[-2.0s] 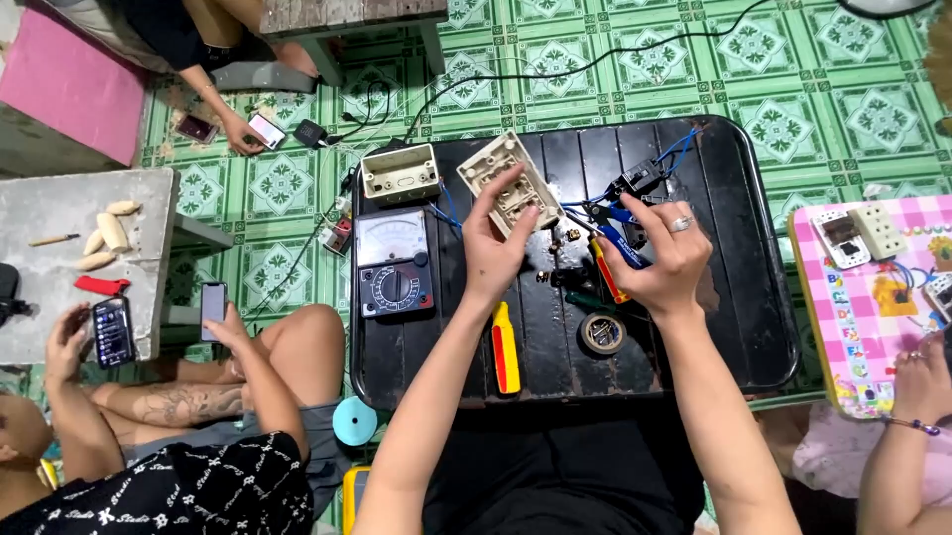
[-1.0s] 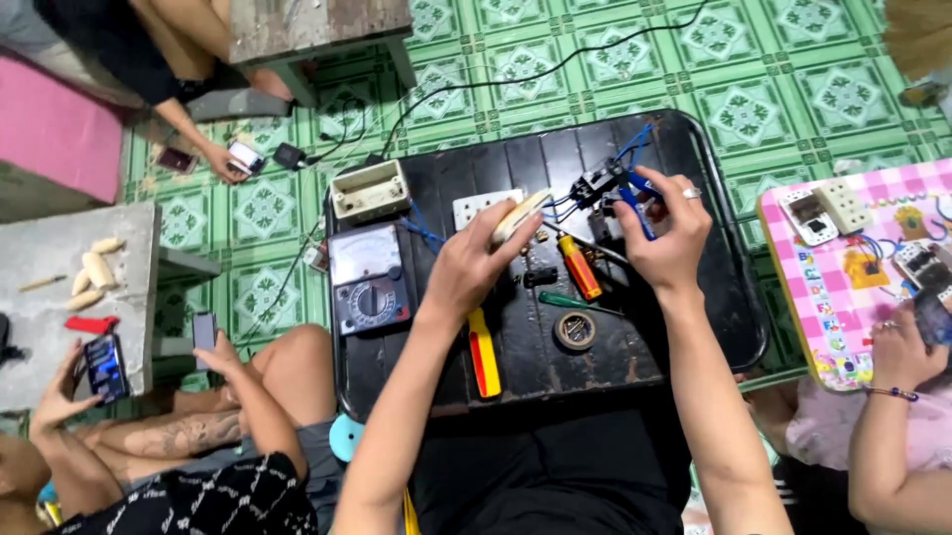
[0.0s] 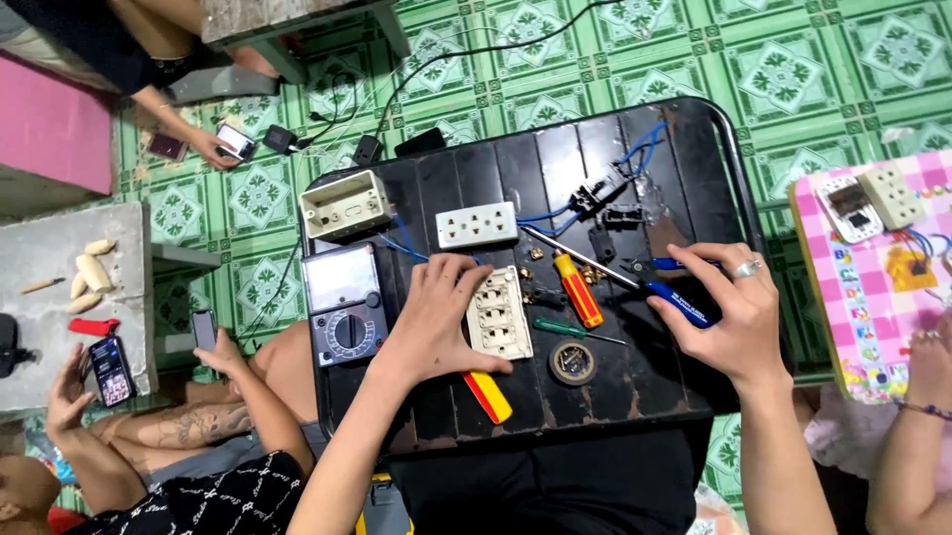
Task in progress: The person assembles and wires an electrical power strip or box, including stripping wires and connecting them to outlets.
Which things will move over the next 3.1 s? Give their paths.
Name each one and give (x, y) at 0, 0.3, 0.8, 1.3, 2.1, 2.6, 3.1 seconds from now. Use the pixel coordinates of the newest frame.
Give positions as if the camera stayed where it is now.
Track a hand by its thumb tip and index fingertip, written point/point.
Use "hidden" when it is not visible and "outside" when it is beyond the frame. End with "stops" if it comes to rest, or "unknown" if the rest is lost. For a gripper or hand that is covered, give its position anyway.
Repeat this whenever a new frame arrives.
blue-handled wire cutters: (665, 288) (666, 241) (573, 221) (609, 203) (626, 186) (736, 156) (776, 133)
left hand: (514, 371)/(489, 269) (444, 264)/(448, 250) (459, 272)/(460, 263) (446, 258)/(446, 259) (369, 241)/(380, 213) (385, 237)/(391, 209) (416, 233)/(426, 221)
right hand: (653, 293)/(671, 252) (656, 238)/(680, 197) (555, 224)/(577, 181) (590, 207)/(622, 160) (614, 185)/(639, 148) (732, 166)/(735, 134) (774, 143)/(778, 114)

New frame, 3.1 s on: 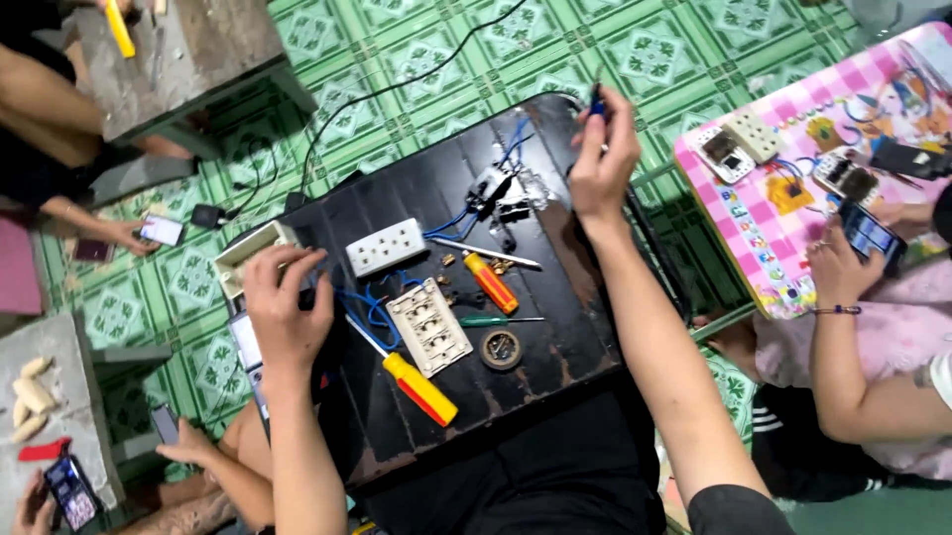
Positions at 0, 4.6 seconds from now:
left hand: (320, 267)/(323, 253) (320, 395)/(339, 378)

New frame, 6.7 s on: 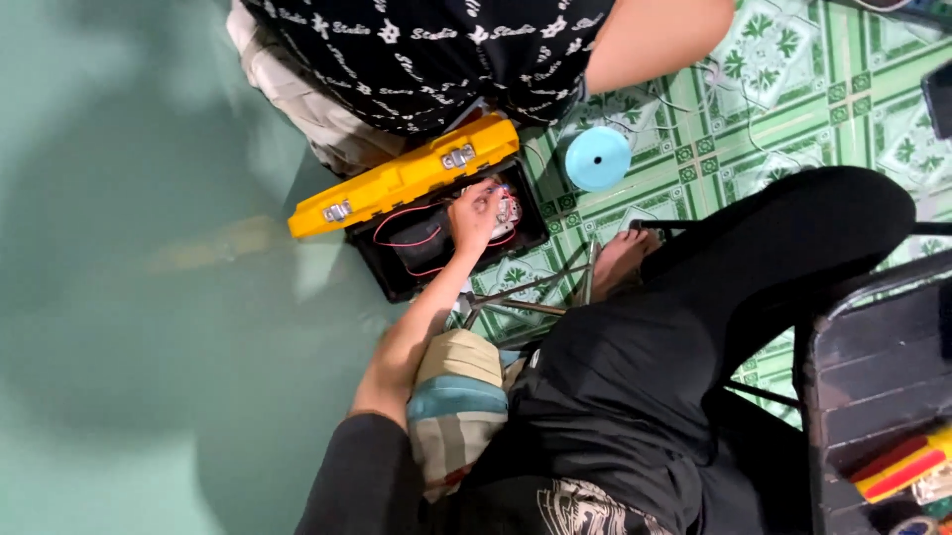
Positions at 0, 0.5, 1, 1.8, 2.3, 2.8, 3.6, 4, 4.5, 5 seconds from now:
loose length of blue wire: hidden hidden (836, 396) outside outside outside outside outside outside outside
left hand: (504, 195)/(493, 189) (517, 238)/(510, 236) (819, 462)/(787, 456) outside outside outside outside outside outside outside

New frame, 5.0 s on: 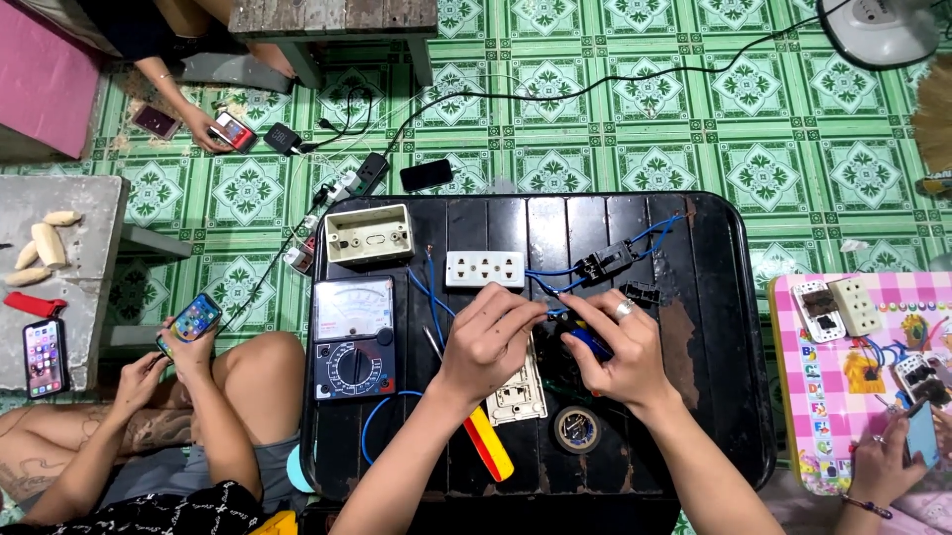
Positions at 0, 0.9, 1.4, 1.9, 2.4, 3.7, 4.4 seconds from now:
loose length of blue wire: (419, 394) (417, 392) (415, 392) (406, 393) (439, 421) (470, 440) (470, 439)
left hand: (544, 305)/(549, 310) (557, 325)/(555, 340) (559, 329)/(556, 328) (535, 320)/(536, 334) (539, 348)/(536, 351) (538, 310)/(537, 313) (530, 311)/(537, 311)
right hand: (563, 330)/(562, 298) (578, 347)/(569, 312) (582, 346)/(571, 309) (567, 348)/(560, 314) (569, 358)/(557, 327) (557, 333)/(552, 309) (556, 332)/(553, 307)

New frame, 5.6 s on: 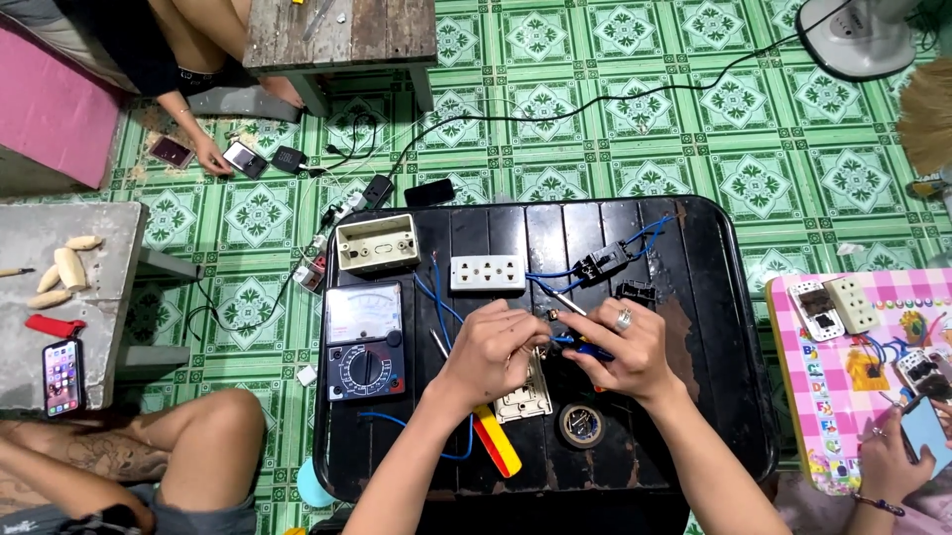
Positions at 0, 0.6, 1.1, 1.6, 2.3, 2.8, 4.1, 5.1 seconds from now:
loose length of blue wire: (470, 434) (456, 435) (447, 431) (484, 447) (485, 436) (486, 439) (418, 424) (418, 416)
left hand: (547, 330)/(545, 346) (549, 343)/(534, 372) (543, 349)/(530, 381) (543, 315)/(542, 333) (547, 318)/(542, 321) (540, 321)/(542, 331) (544, 324)/(541, 339) (537, 323)/(547, 309)
right hand: (565, 350)/(557, 315) (564, 368)/(556, 330) (564, 374)/(552, 336) (556, 345)/(551, 311) (564, 339)/(551, 325) (557, 335)/(548, 309) (566, 344)/(558, 308) (563, 335)/(555, 321)

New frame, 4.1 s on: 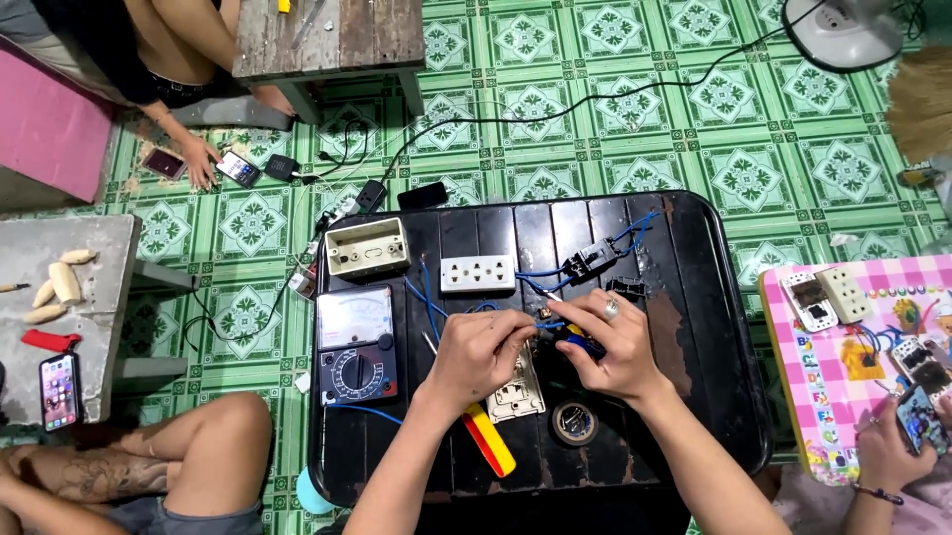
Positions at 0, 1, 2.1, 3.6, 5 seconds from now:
loose length of blue wire: (409, 425) (409, 417) (423, 372) (408, 418) (403, 426)
left hand: (532, 321)/(531, 336) (524, 320)/(535, 306) (512, 312)/(531, 300) (538, 326)/(537, 331) (534, 320)/(542, 329)

